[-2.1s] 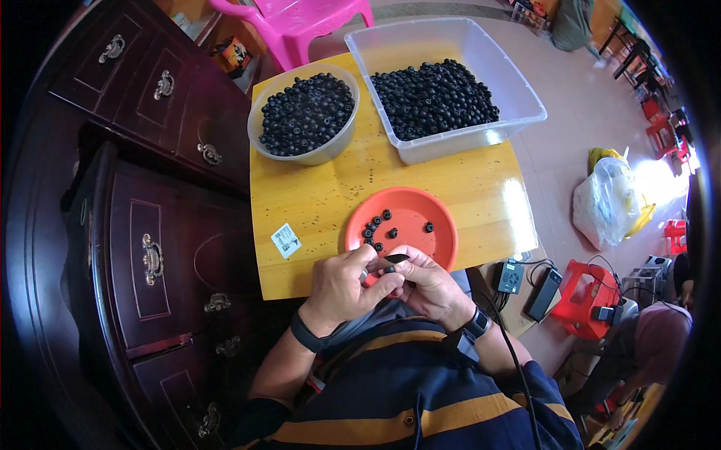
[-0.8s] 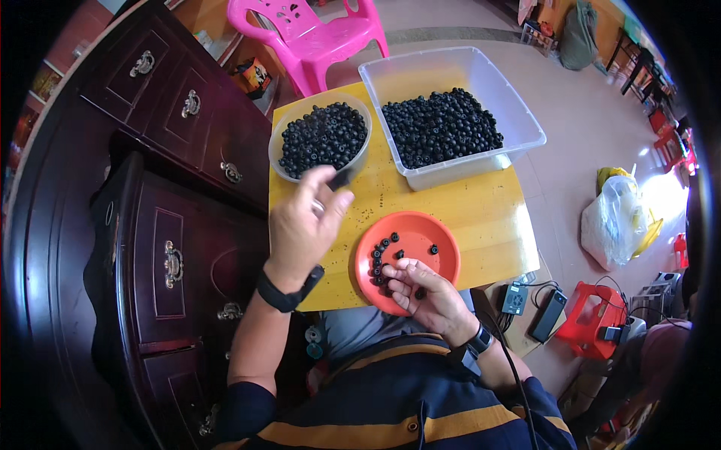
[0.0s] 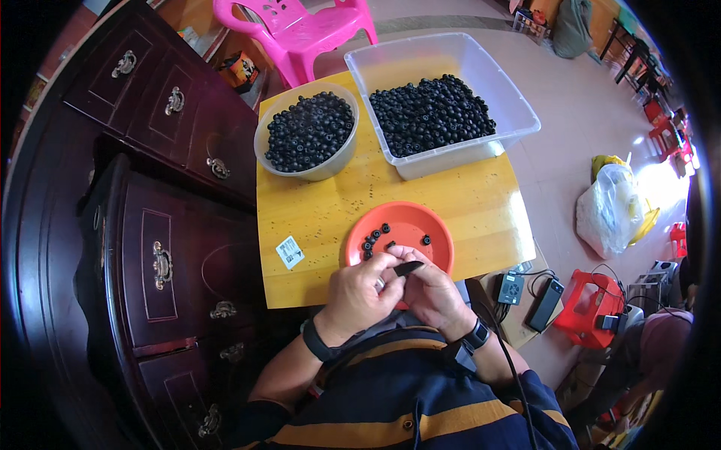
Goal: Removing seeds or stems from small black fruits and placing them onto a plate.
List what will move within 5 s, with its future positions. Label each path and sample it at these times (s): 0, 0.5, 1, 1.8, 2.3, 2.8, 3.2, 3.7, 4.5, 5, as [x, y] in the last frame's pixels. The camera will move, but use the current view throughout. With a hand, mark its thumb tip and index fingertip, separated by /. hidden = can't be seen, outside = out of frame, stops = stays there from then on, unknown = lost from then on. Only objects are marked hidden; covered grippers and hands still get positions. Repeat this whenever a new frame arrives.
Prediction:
small dark-bladed knife: [401, 270] [375, 268] [395, 269] [396, 274] [394, 268] [395, 268] [395, 265] [398, 265] [368, 225] [335, 240]
small black fruit: [402, 276] [388, 269] hidden hidden [393, 275] [394, 275] [393, 273] [397, 272] hidden hidden
left hand: [399, 278]/[398, 264] [390, 277]/[385, 270] [407, 286]/[384, 276] [404, 287]/[381, 282] [408, 285]/[382, 275] [407, 283]/[381, 274] [406, 282]/[383, 272] [409, 280]/[384, 276] [372, 236]/[363, 225] [343, 251]/[330, 254]
right hand: [412, 256]/[393, 252] [403, 266]/[397, 262] [408, 263]/[400, 263] [402, 269]/[397, 268] [402, 267]/[397, 268] [404, 267]/[393, 271] [406, 264]/[400, 269] [404, 267]/[403, 271] [409, 261]/[403, 257] [411, 262]/[414, 238]

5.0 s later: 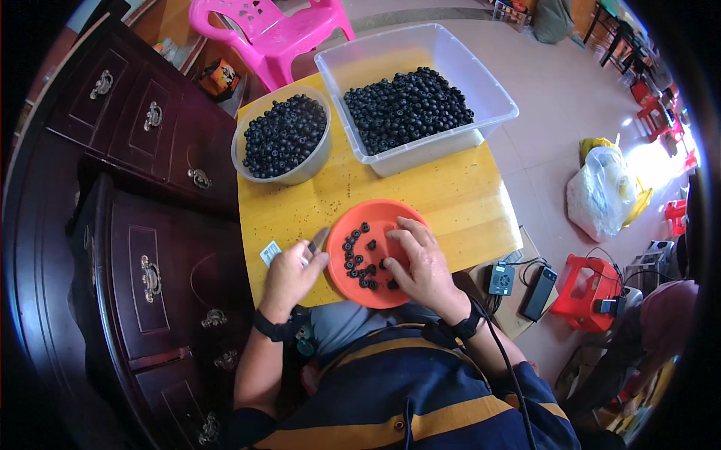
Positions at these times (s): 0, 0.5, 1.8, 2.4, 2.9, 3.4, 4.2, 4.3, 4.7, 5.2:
small dark-bladed knife: [317, 242] [331, 246] [328, 242] [319, 254] [328, 260] [326, 253] [352, 290] [354, 289] [366, 282] [376, 292]
handful of small black fruits: hidden hidden hidden [411, 265] [402, 268] [403, 268] [379, 293] [380, 295] [386, 295] [396, 294]
left hand: [325, 253]/[313, 257] [339, 259]/[328, 259] [335, 254]/[326, 258] [333, 264]/[325, 270] [343, 271]/[334, 275] [341, 264]/[333, 267] [366, 302]/[349, 298] [368, 300]/[351, 292] [370, 290]/[360, 277] [375, 288]/[371, 272]
right hand: [393, 259]/[394, 235] [374, 265]/[368, 237] [379, 301]/[392, 294] [412, 233]/[402, 249] [395, 248]/[379, 248] [401, 245]/[378, 253] [370, 271]/[354, 271] [368, 273]/[355, 272] [377, 269]/[369, 275] [387, 268]/[384, 270]

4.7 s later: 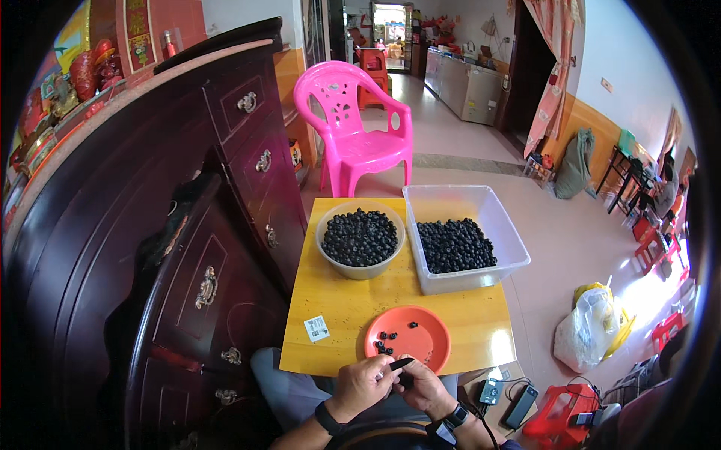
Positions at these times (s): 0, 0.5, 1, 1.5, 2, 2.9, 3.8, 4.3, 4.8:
small dark-bladed knife: [397, 365] [406, 371] [391, 347] [392, 352] [402, 358] [394, 362] [380, 346] [390, 343] [391, 351]
handful of small black fruits: [406, 380] [415, 379] [423, 374] [418, 379] [417, 380] [407, 375] [410, 366] [406, 368] [406, 371]
left hand: [398, 371]/[393, 359] [404, 370]/[408, 355] [388, 361]/[384, 355] [401, 363]/[392, 355] [411, 369]/[396, 366] [401, 359]/[398, 349] [396, 353]/[383, 351] [402, 357]/[386, 353] [398, 360]/[383, 360]
right hand: [404, 359]/[396, 362] [414, 359]/[411, 359] [424, 354]/[419, 354] [417, 356]/[411, 357] [413, 360]/[409, 361] [404, 352]/[400, 354] [408, 342]/[405, 346] [401, 344]/[399, 348] [401, 351]/[399, 352]

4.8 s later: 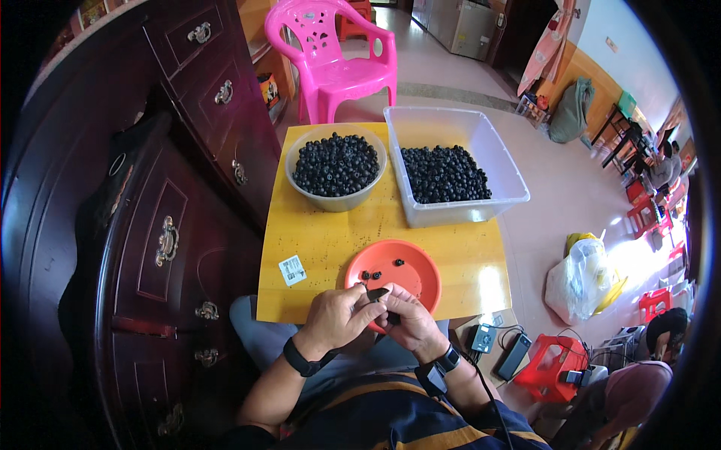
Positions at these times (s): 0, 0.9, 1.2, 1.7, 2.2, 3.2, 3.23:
small dark-bladed knife: [374, 295] [378, 294] [378, 293] [384, 313] [384, 312] [368, 286] [368, 286]
left hand: [382, 306]/[366, 305] [386, 305]/[374, 300] [388, 306]/[370, 303] [381, 299]/[380, 288] [382, 297]/[379, 288] [385, 302]/[364, 294] [386, 302]/[364, 295]

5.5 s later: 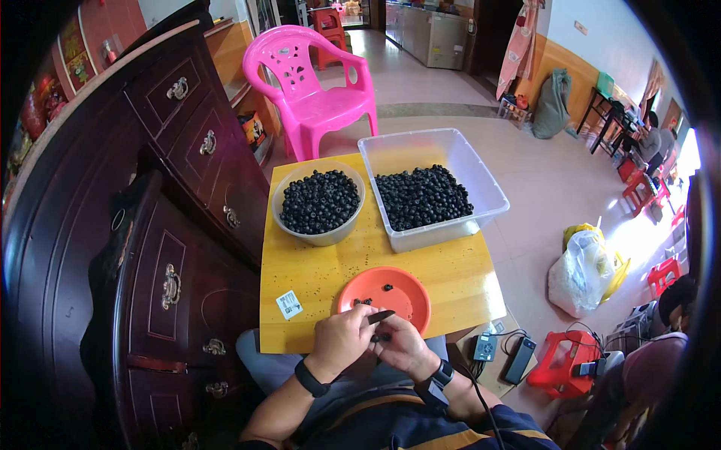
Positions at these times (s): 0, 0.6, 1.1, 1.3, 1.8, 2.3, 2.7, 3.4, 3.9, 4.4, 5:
small dark-bladed knife: [377, 317] [376, 330] [363, 337] [359, 336] [355, 332] [370, 323] [374, 316] [363, 305] [378, 325] [378, 322] [364, 325]
handful of small black fruits: [382, 336] [392, 346] [398, 358] [396, 358] [392, 355] [396, 340] [389, 335] [387, 329] [387, 333] [390, 334] hidden
left hand: [376, 324]/[373, 317] [385, 341]/[374, 330] [388, 347]/[387, 342] [384, 346]/[383, 343] [378, 341]/[375, 337] [381, 335]/[371, 330] [381, 328]/[369, 318] [365, 313]/[359, 297] [372, 330]/[371, 318] [380, 331]/[375, 317] [376, 335]/[369, 326]
right hand: [381, 313]/[367, 311] [385, 322]/[376, 324] [394, 335]/[391, 339] [390, 335]/[389, 339] [386, 331]/[384, 334] [391, 315]/[387, 321] [384, 313]/[382, 319] [393, 302]/[373, 304] [382, 311]/[364, 307] [381, 316]/[370, 314] [380, 321]/[375, 325]

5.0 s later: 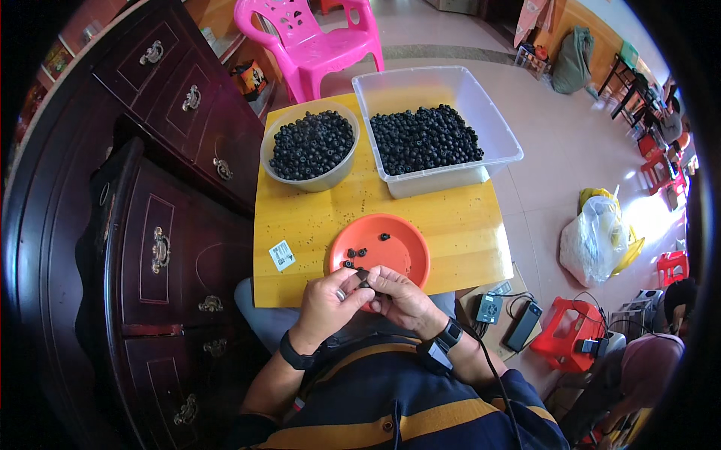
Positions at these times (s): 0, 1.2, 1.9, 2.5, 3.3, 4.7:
small dark-bladed knife: [356, 279] [365, 277] [366, 279] [335, 234] [377, 280] [348, 268]
left hand: [369, 290]/[362, 280] [379, 293]/[357, 287] [373, 289]/[360, 281] [339, 245]/[333, 226] [376, 283]/[378, 270] [373, 283]/[371, 272]
right hand: [374, 274]/[368, 279] [379, 271]/[375, 276] [375, 275]/[373, 279] [390, 261]/[372, 262] [381, 273]/[372, 272] [379, 272]/[371, 275]

